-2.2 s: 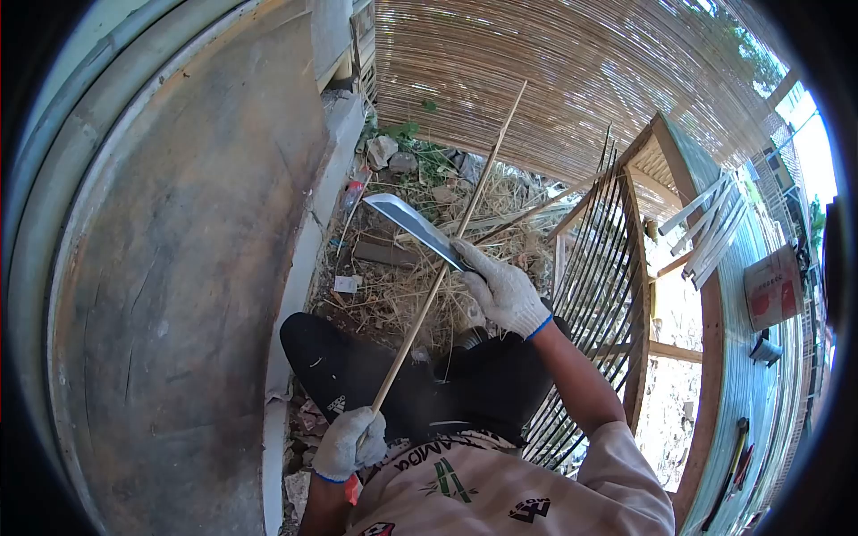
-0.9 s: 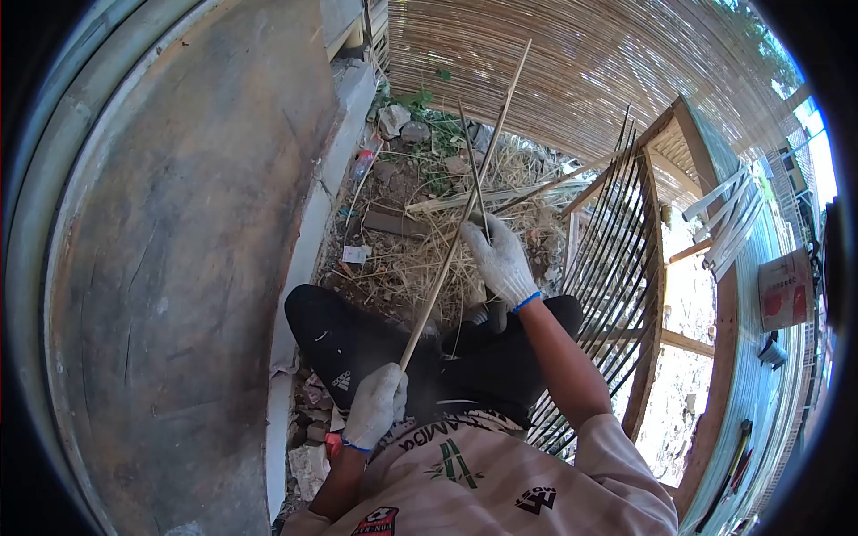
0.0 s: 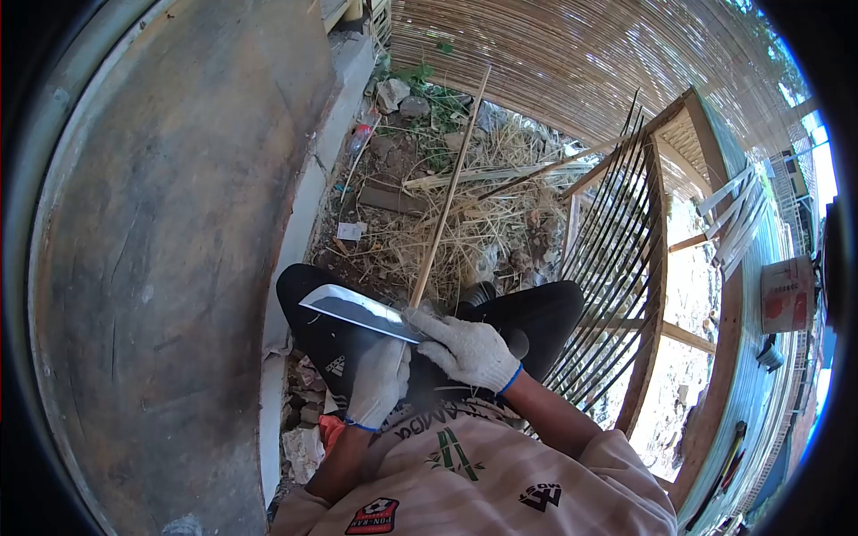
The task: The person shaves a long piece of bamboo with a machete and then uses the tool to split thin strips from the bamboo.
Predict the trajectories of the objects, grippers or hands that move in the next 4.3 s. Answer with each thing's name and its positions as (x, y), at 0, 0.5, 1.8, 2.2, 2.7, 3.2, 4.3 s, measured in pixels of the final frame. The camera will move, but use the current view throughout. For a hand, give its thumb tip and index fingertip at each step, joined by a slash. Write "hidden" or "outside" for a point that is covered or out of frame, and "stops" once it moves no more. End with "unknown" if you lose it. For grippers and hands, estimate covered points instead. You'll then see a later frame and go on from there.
steel machete: (373, 316) (416, 236) (481, 189) (407, 285) (412, 261) (480, 189) (517, 166)
long thin bamboo strip: (441, 225) (458, 228) (486, 236) (487, 224) (482, 222) (490, 240) (484, 238)
left hand: (396, 335)/(405, 357) (394, 353)/(404, 374) (384, 372)/(393, 393) (398, 350)/(406, 375) (382, 359)/(390, 385) (365, 388)/(372, 410) (317, 416)/(328, 433)
right hand: (424, 348)/(414, 310) (454, 289)/(451, 248) (509, 238)/(513, 199) (460, 327)/(452, 283) (462, 308)/(458, 261) (518, 242)/(519, 198) (550, 204)/(571, 159)

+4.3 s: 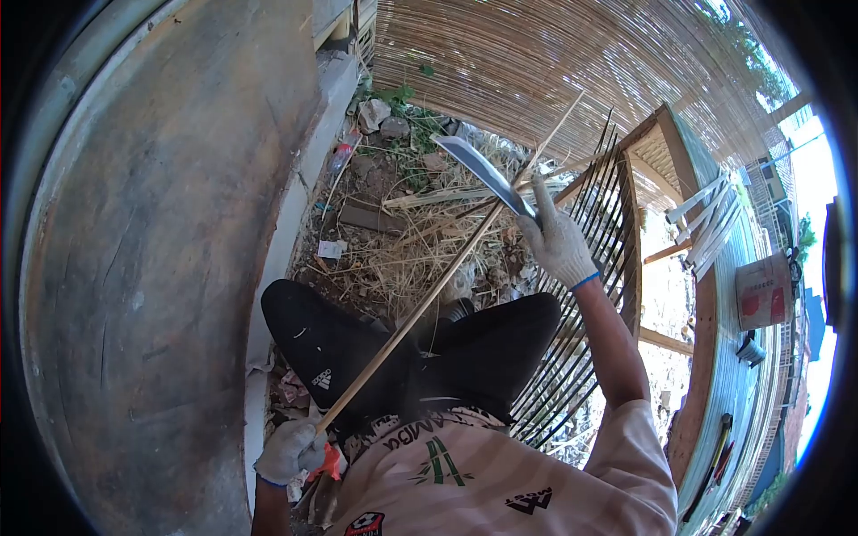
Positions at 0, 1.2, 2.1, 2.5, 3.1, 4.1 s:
steel machete: (496, 184) (385, 276) (491, 181) (491, 182) (426, 247) (371, 331)
long thin bamboo strip: (465, 252) (447, 237) (464, 247) (456, 246) (462, 235) (489, 243)
left hand: (307, 427)/(318, 444) (328, 396)/(331, 413) (329, 407)/(330, 426) (347, 396)/(356, 414) (367, 379)/(364, 389) (379, 384)/(375, 394)
right hand: (528, 218)/(547, 176) (437, 313)/(427, 268) (515, 225)/(523, 198) (463, 235)/(461, 241) (452, 286)/(437, 305) (408, 335)/(401, 350)

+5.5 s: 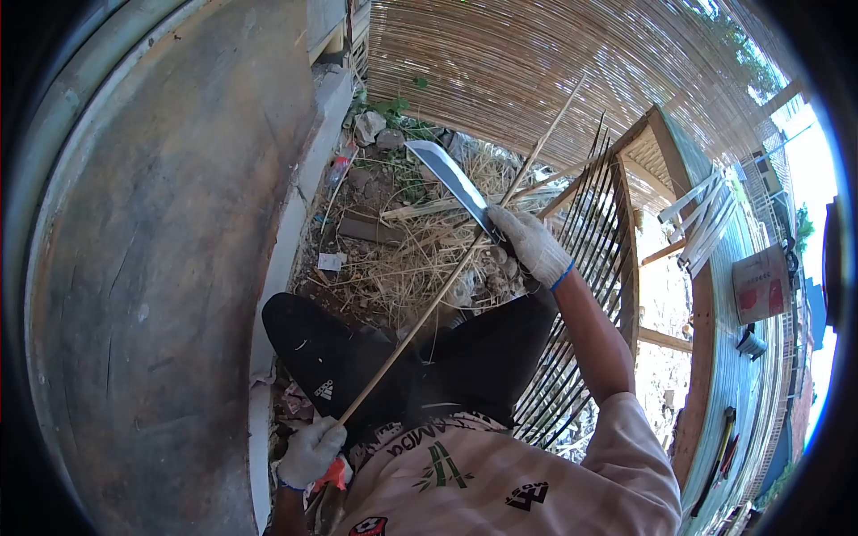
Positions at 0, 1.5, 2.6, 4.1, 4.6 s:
steel machete: (464, 193) (513, 159) (474, 289) (400, 232) (298, 233)
long thin bamboo strip: (464, 263) (436, 282) (361, 262) (408, 214) (429, 214)
left hand: (340, 429)/(343, 439) (302, 459)/(301, 464) (241, 392)/(239, 376) (145, 182)/(186, 153) (130, 270)/(227, 287)
right hand: (494, 207)/(485, 237) (525, 166)/(531, 184) (478, 332)/(457, 307) (418, 306)/(410, 275) (376, 322)/(369, 311)

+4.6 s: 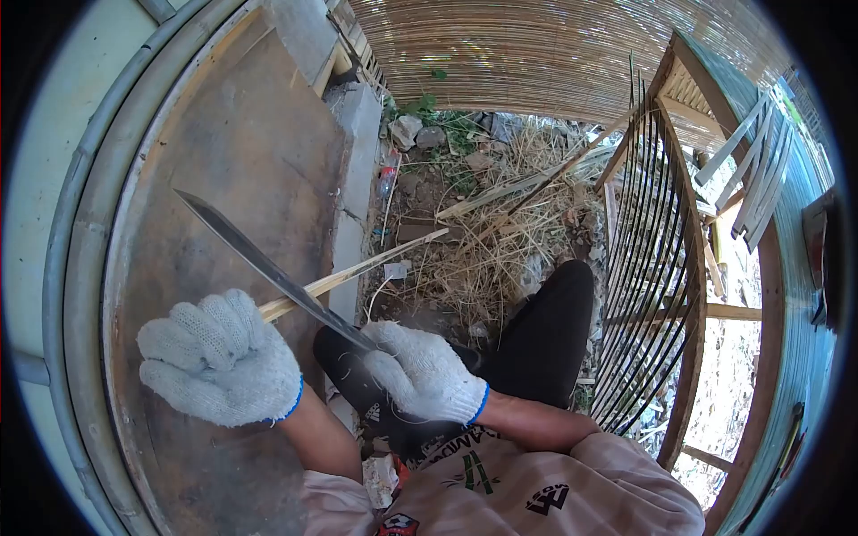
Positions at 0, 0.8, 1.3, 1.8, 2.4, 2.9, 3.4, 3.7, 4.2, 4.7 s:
steel machete: (290, 289) (273, 300) (317, 285) (336, 279) (364, 271) (400, 251) (415, 252) (426, 249) (468, 289) (379, 264)
long thin bamboo strip: (362, 267) (358, 262) (337, 278) (353, 280) (358, 279) (363, 284) (362, 282) (367, 290) (366, 278) (362, 288)
left hand: (145, 370)/(198, 368) (161, 395)/(152, 330) (160, 391)/(207, 395) (162, 394)/(213, 402) (164, 390)/(213, 402) (192, 424)/(188, 383) (213, 378)/(173, 367) (209, 367)/(169, 367) (180, 419)/(165, 364) (189, 437)/(190, 395)
right hand: (369, 355)/(369, 343) (363, 363)/(362, 349) (378, 340)/(382, 333) (395, 332)/(395, 323) (408, 313)/(414, 314) (433, 287)/(441, 293) (437, 277)/(446, 284) (448, 275)/(456, 283) (483, 294)/(490, 312) (409, 318)/(419, 312)

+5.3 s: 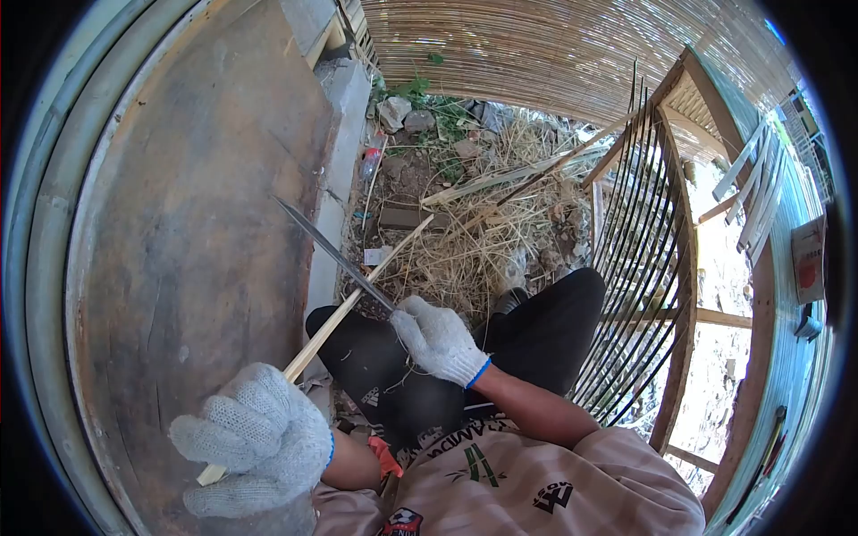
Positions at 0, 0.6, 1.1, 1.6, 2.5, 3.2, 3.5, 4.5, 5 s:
steel machete: (349, 268) (379, 242) (389, 234) (396, 227) (417, 217) (322, 293) (287, 346) (374, 259) (419, 252)
long thin bamboo strip: (357, 295) (367, 279) (367, 264) (369, 252) (374, 271) (377, 284) (377, 287) (370, 280) (377, 279)
left hand: (187, 484)/(211, 437) (208, 466)/(195, 426) (190, 506)/(224, 455) (185, 503)/(223, 448) (194, 415)/(163, 426) (197, 468)/(195, 433) (206, 473)/(193, 431) (178, 479)/(190, 440) (186, 491)/(187, 451)
right hand: (394, 318)/(401, 318) (409, 280)/(418, 291) (414, 263)/(425, 274) (417, 251)/(430, 265) (433, 235)/(436, 256) (404, 338)/(406, 331) (396, 386)/(398, 362) (419, 295)/(426, 302) (445, 280)/(449, 294)

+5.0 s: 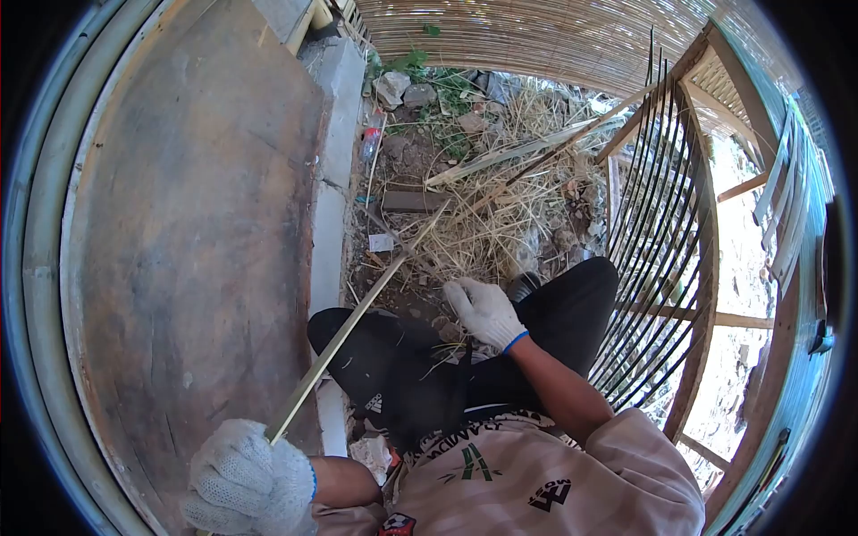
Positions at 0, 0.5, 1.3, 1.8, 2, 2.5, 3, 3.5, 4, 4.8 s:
steel machete: (417, 255) (393, 254) (429, 237) (434, 243) (456, 243) (343, 302) (364, 271) (370, 260) (404, 244) (427, 225)
long thin bamboo strip: (367, 300) (375, 291) (372, 300) (367, 333) (363, 348) (352, 344) (359, 331) (350, 316) (358, 323) (366, 302)
left hand: (204, 523)/(198, 495) outside/(221, 520) (198, 526)/(221, 503) (179, 525)/(245, 510) (181, 529)/(246, 513) (182, 535)/(233, 501) outside/(235, 504) (171, 528)/(223, 497) (171, 527)/(227, 502) (163, 523)/(214, 491)
right hand: (446, 287)/(452, 298) (434, 290)/(440, 296) (456, 261)/(466, 273) (457, 260)/(468, 272) (467, 256)/(473, 272) (403, 347)/(406, 342) (411, 319)/(416, 320) (411, 302)/(419, 304) (430, 274)/(440, 283) (448, 244)/(457, 261)

